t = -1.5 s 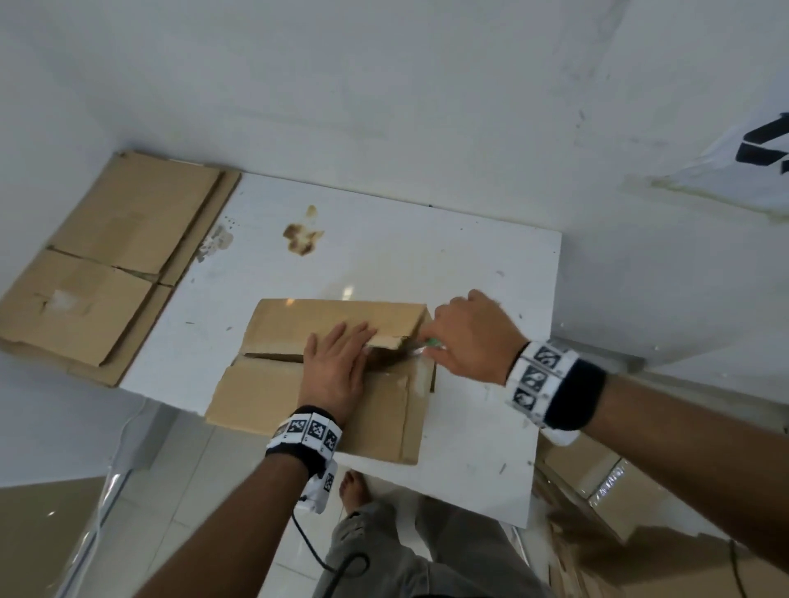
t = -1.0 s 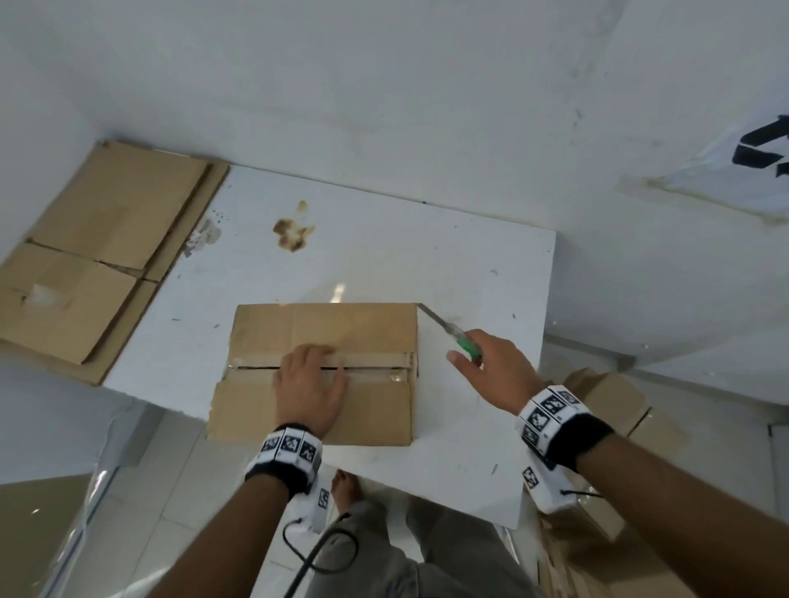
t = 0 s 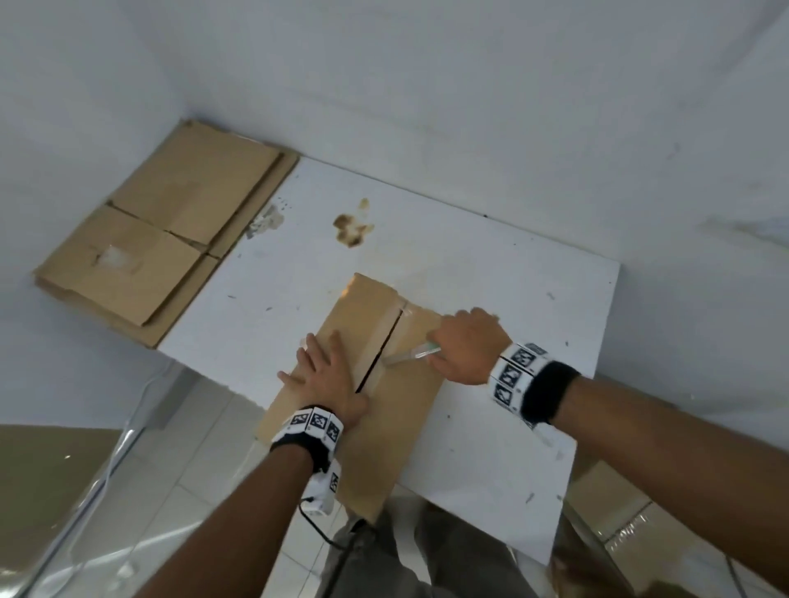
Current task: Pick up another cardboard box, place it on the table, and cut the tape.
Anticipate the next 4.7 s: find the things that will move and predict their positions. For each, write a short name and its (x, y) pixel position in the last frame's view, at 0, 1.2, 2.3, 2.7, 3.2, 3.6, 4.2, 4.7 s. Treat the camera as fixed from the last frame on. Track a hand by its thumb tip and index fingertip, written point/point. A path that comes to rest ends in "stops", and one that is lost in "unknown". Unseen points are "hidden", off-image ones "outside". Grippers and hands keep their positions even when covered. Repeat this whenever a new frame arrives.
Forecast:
cardboard box with yellow printed inside: (360, 388) (314, 392) (296, 364) (312, 378) (310, 390) (357, 304) (305, 301) (322, 243)
green and yellow utility knife: (422, 351) (455, 388) (435, 354) (472, 357) (482, 386) (470, 384) stops
left hand: (363, 398)/(332, 335) (384, 393)/(373, 375) (358, 347)/(332, 335) (343, 464)/(364, 449) (317, 459)/(298, 447) (354, 341)/(348, 305) (308, 332)/(305, 276) (325, 270)/(328, 229)
right hand: (427, 354)/(440, 347) (457, 383)/(457, 393) (431, 363)/(423, 353) (473, 384)/(465, 350) (435, 411)/(454, 377) (366, 360)/(391, 333) (347, 304)/(326, 320) (386, 246)/(375, 255)

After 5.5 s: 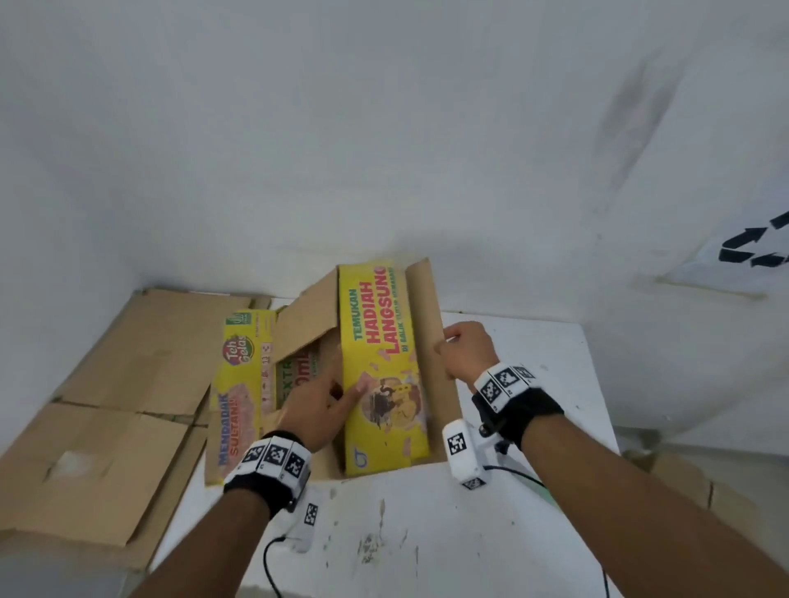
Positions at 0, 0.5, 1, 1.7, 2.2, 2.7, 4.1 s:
cardboard box with yellow printed inside: (339, 374) (298, 361) (353, 345) (362, 341) (362, 351) (357, 374) (358, 428)
left hand: (368, 381)/(352, 345) (325, 362)/(300, 319) (361, 416)/(302, 400) (372, 360)/(326, 371) (324, 408)/(331, 415) (357, 461)/(360, 393) (312, 344)/(308, 353)
right hand: (442, 347)/(436, 343) (385, 374)/(373, 358) (310, 400)/(347, 361) (367, 396)/(375, 384) (405, 386)/(404, 395) (353, 400)/(378, 348) (451, 443)/(432, 403)

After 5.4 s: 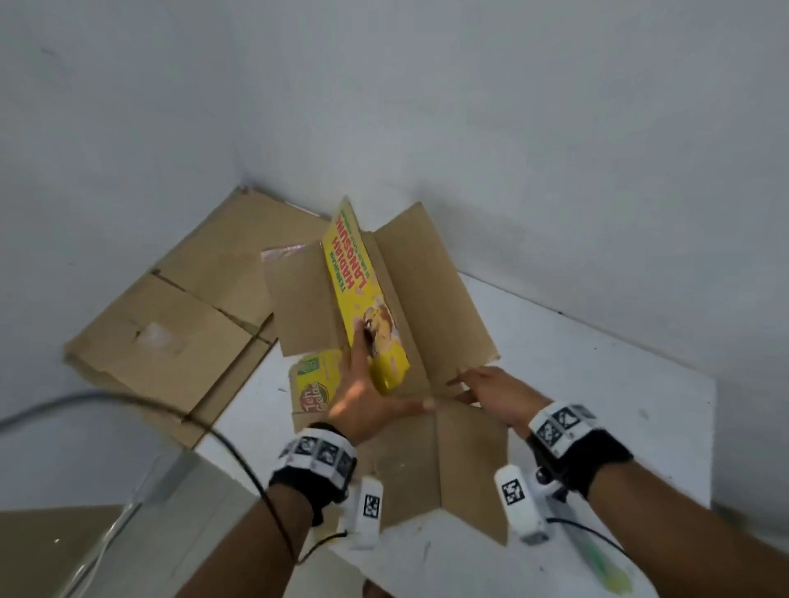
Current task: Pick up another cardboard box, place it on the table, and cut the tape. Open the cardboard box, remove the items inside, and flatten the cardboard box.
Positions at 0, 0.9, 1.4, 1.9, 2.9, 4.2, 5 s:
cardboard box with yellow printed inside: (382, 364) (363, 390) (368, 394) (351, 397) (209, 302) hidden hidden
left hand: (428, 390)/(360, 318) (393, 456)/(327, 417) (392, 515)/(323, 467) (276, 479)/(253, 478) (198, 379)/(150, 351) unknown
right hand: (459, 367)/(448, 386) (385, 367)/(389, 319) (413, 391)/(429, 344) (432, 370)/(482, 346) (267, 294)/(296, 268) unknown

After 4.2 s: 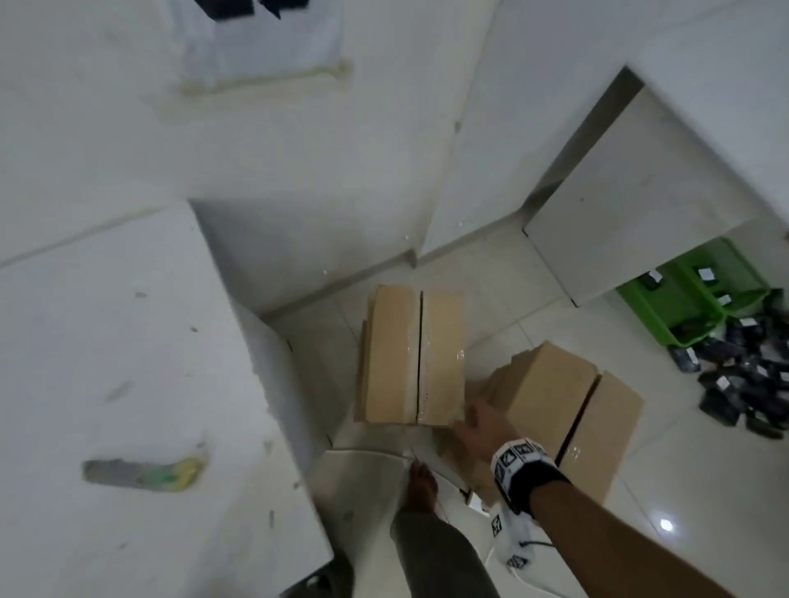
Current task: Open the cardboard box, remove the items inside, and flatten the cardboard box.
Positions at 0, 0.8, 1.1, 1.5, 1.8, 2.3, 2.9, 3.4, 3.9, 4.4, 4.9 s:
green and yellow utility knife: (143, 473) (143, 473) (143, 473) (143, 473) (136, 462) outside outside outside outside outside outside
taped brown cardboard box: (413, 355) (431, 321) (433, 221) outside outside outside outside outside outside outside outside

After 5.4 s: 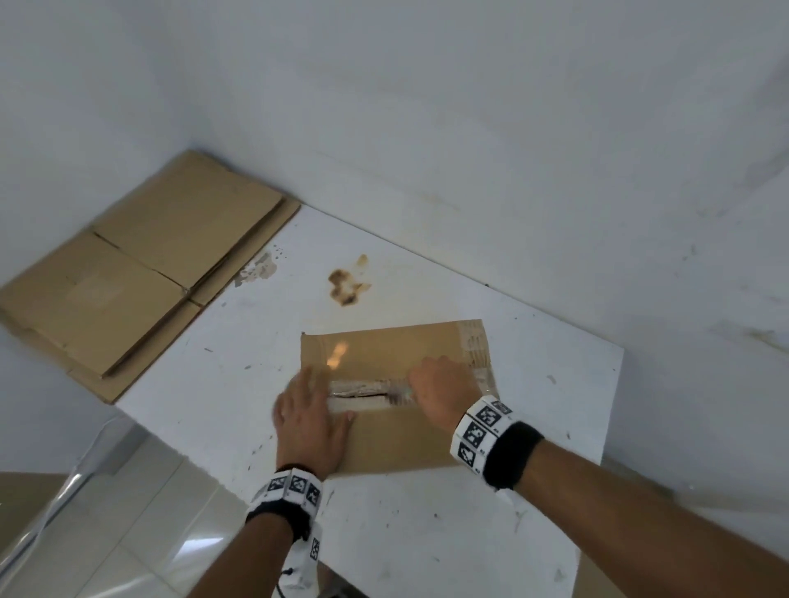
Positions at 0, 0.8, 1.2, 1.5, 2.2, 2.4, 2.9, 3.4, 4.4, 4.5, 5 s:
green and yellow utility knife: (401, 392) (482, 381) (487, 393) (510, 398) (510, 438) (509, 440) (495, 422) (495, 413) (371, 330) (386, 329) (418, 415)
taped brown cardboard box: (397, 396) (392, 394) (377, 402) (373, 400) (365, 398) (363, 398) (372, 394) (377, 388) (358, 402) (354, 404) (332, 433)
left hand: (350, 411)/(330, 373) (394, 423)/(372, 394) (444, 425)/(416, 398) (448, 422)/(408, 407) (417, 394)/(404, 370) (426, 403)/(421, 345) (431, 390)/(425, 363) (424, 385)/(432, 356) (332, 434)/(313, 454) (344, 414)/(314, 433) (336, 431)/(292, 365)
right hand: (420, 384)/(422, 387) (503, 375)/(499, 372) (499, 392)/(490, 385) (515, 400)/(504, 396) (512, 436)/(523, 450) (518, 437)/(523, 452) (497, 425)/(495, 437) (493, 415)/(492, 426) (379, 336)/(389, 333) (391, 339)/(403, 338) (410, 421)/(411, 414)

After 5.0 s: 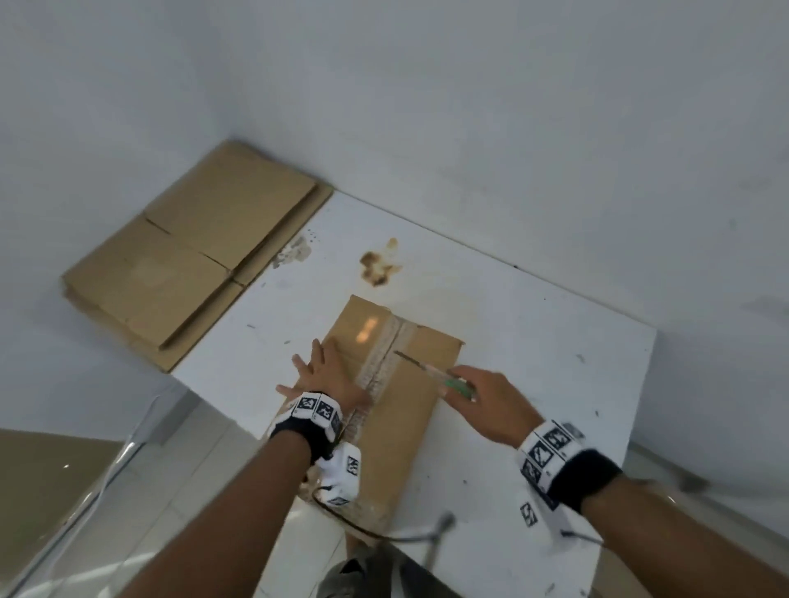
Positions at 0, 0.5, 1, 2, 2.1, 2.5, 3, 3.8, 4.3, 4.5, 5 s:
green and yellow utility knife: (450, 381) (407, 360) (402, 346) (442, 323) (439, 365) (434, 402) (456, 387) (457, 381) (459, 375) (444, 392) (448, 395)
taped brown cardboard box: (367, 401) (360, 409) (359, 406) (353, 392) (325, 383) (316, 378) (321, 373) (324, 371) (320, 356) (330, 356) (331, 352)
left hand: (371, 399)/(329, 338) (377, 400)/(322, 355) (376, 398)/(323, 355) (369, 391)/(350, 326) (351, 378)/(364, 327) (351, 376)/(343, 393) (359, 355)/(361, 376) (409, 438)/(378, 381) (383, 406)/(376, 362) (393, 411)/(384, 358) (404, 430)/(394, 336)
right hand: (442, 387)/(442, 383) (410, 355)/(420, 346) (401, 348)/(411, 336) (448, 324)/(449, 338) (437, 353)/(432, 368) (433, 385)/(423, 393) (452, 372)/(451, 391) (469, 380)/(463, 392) (449, 384)/(453, 373) (419, 404)/(434, 394) (421, 415)/(443, 406)

